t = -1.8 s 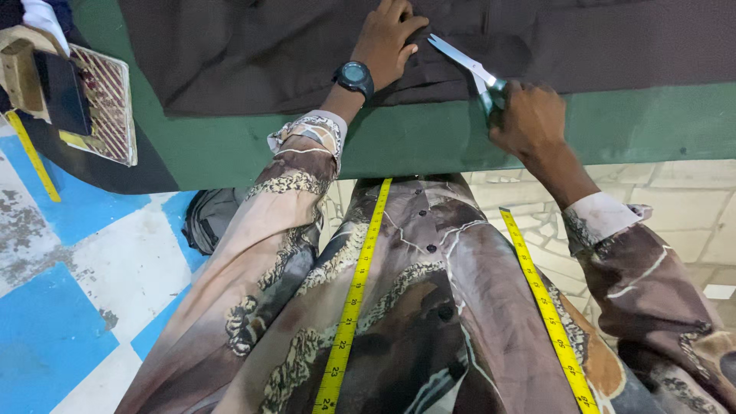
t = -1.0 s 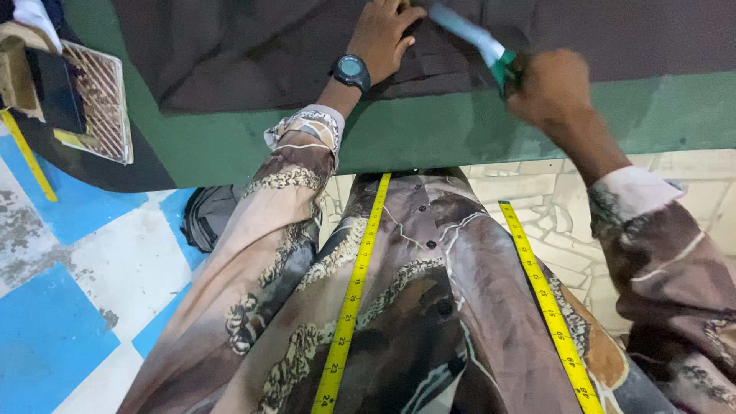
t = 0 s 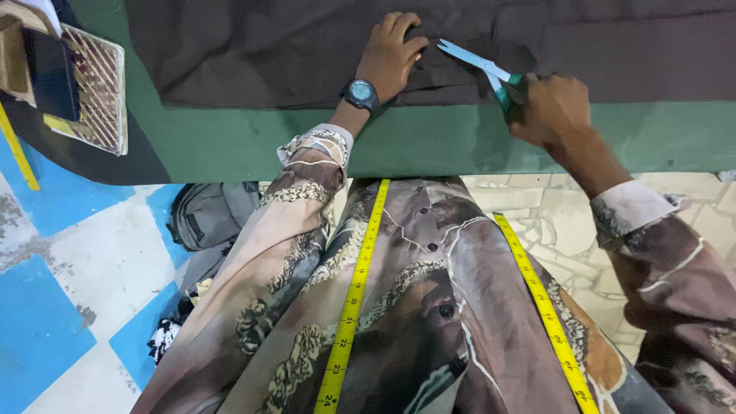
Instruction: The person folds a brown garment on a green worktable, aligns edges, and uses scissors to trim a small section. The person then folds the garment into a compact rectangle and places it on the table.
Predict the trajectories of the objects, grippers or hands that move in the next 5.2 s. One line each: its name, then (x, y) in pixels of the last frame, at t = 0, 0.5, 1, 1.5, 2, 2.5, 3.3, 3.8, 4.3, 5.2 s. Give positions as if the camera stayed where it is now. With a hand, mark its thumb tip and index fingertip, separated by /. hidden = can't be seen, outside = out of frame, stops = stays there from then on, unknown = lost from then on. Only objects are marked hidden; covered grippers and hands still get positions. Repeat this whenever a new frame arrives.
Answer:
green-handled scissors: (491, 69) (492, 61) (575, 39) hidden hidden hidden hidden hidden hidden outside
brown garment: (512, 34) (512, 34) (512, 34) (512, 34) (512, 34) outside outside outside stops
left hand: (419, 53)/(425, 41) (416, 56)/(425, 43) (433, 67)/(438, 30) (491, 153)/(492, 109) (398, 123)/(369, 80) (415, 120)/(393, 81) (204, 51)/(206, 45) (264, 104)/(216, 74) (376, 121)/(362, 77) (539, 6)/outside
right hand: (517, 116)/(531, 94) (528, 100)/(539, 82) (560, 81)/(572, 78) outside (565, 116)/(620, 60) (612, 77)/(625, 78) (363, 106)/(381, 64) (351, 100)/(371, 38) (507, 103)/(552, 58) outside

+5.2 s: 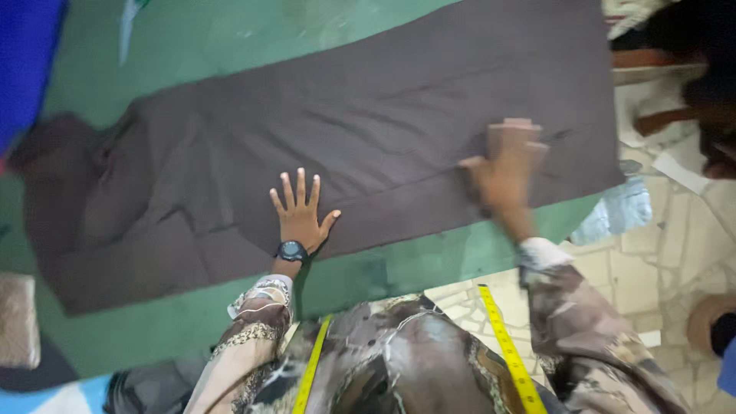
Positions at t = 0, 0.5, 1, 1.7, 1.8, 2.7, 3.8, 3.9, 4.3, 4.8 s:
brown garment: (339, 161) (339, 161) (370, 178) (341, 176) (344, 177) (344, 177) (402, 171) (387, 174) (355, 177) (368, 169)
left hand: (337, 210)/(312, 175) (330, 105)/(320, 62) (267, 119)/(254, 114) (261, 166)/(260, 149) (294, 163)/(292, 138) (344, 176)/(329, 137) (79, 106)/(77, 113) (46, 115)/(50, 128) (31, 282)/(51, 274) (129, 269)/(121, 271)
right hand: (469, 164)/(508, 129) (563, 42)/(577, 16) unknown

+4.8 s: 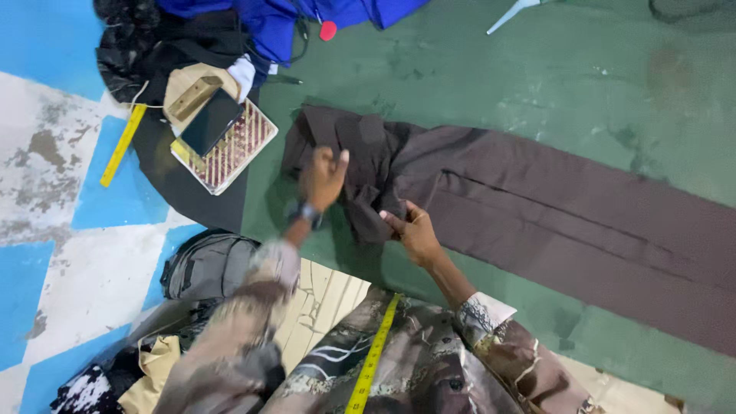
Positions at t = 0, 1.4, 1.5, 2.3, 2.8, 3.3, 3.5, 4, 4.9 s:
brown garment: (523, 207) (511, 225) (512, 227) (491, 237) (474, 232) (495, 241) (496, 237) (489, 238) (474, 230)
left hand: (347, 157)/(329, 154) (319, 101)/(289, 76) (328, 122)/(300, 88) (316, 76)/(305, 84) (292, 85)/(276, 70) (324, 155)/(316, 147) (315, 156)/(310, 146) (325, 85)/(311, 81) (311, 78)/(302, 77)
right hand: (385, 210)/(386, 204) (394, 287)/(389, 277) (441, 259)/(438, 251) (591, 204)/(613, 193) (603, 210)/(619, 203) (587, 246)/(642, 252) (578, 236)/(635, 242) (567, 201)/(615, 209) (544, 208)/(598, 205)

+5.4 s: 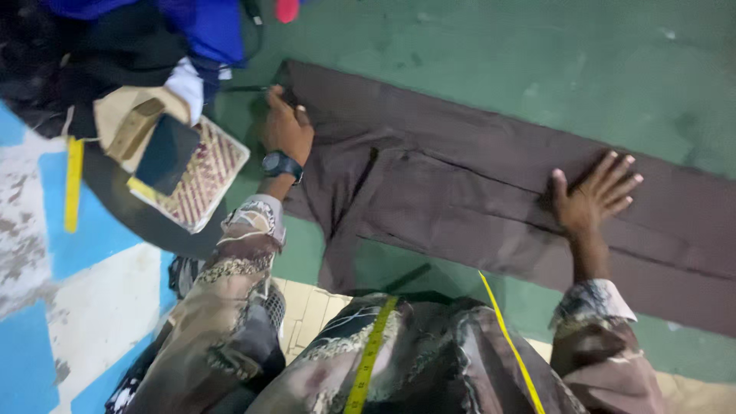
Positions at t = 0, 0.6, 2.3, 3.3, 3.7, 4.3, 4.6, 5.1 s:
brown garment: (506, 195) (522, 230) (522, 230) (522, 230) (522, 230) (504, 197) (504, 189) (489, 180)
left hand: (302, 109)/(286, 91) (386, 172)/(370, 111) (591, 233)/(608, 196) outside (382, 298)/(362, 274) (335, 291)/(334, 286) (320, 308)/(326, 290) (313, 378)/(315, 363)
right hand: (553, 173)/(613, 153) (490, 184)/(527, 148) outside (549, 282)/(567, 265) (472, 287)/(477, 269) (333, 312)/(339, 295) (340, 309)/(336, 279) (326, 324)/(335, 301)

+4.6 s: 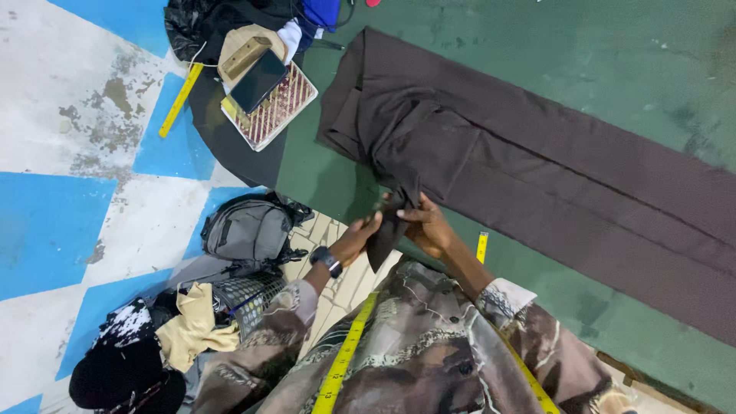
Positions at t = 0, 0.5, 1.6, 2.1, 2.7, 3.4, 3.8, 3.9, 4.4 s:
brown garment: (546, 175) (538, 158) (586, 197) (576, 212) (572, 208) (584, 191) (597, 194) (605, 195) (603, 189)
left hand: (381, 216)/(383, 210) (368, 268)/(366, 263) (438, 122)/(434, 87) (401, 80)/(403, 66) (499, 159)/(497, 120) (433, 112)/(429, 108) (423, 106)/(416, 98) (426, 106)/(417, 96) (461, 142)/(451, 106)
right hand: (403, 216)/(402, 193) (389, 225)/(392, 218) (602, 192)/(591, 197) (665, 192)/(661, 194) (669, 195)/(676, 197) (491, 245)/(494, 232) (530, 194)/(554, 176) (525, 183)/(564, 161) (518, 162)/(558, 136)

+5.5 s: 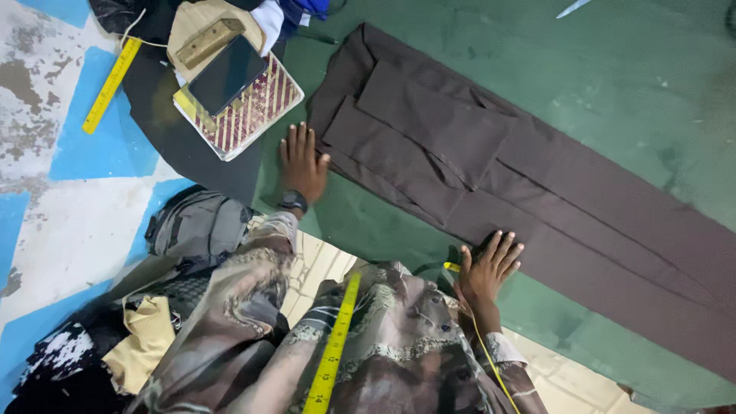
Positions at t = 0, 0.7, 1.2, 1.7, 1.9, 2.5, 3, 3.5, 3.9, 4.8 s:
brown garment: (546, 201) (546, 201) (546, 201) (546, 201) (546, 201) (546, 201) (546, 201) (565, 218) (559, 216) (544, 198)
left hand: (328, 155)/(308, 132) (324, 111)/(321, 104) (317, 71)/(309, 64) (350, 26)/(340, 22) (348, 26)/(337, 31) (375, 199)/(353, 163) (354, 177)/(339, 157) (343, 160)/(333, 158) (344, 160)/(329, 155) (328, 142)/(314, 140)
right hand: (463, 249)/(500, 233) (462, 250)/(498, 232) (462, 246)/(499, 229) (459, 245)/(496, 227) (457, 246)/(494, 228) (464, 250)/(500, 233) (486, 229)/(489, 228) (507, 212)/(512, 206) (501, 215)/(508, 214) (476, 189)/(478, 196)

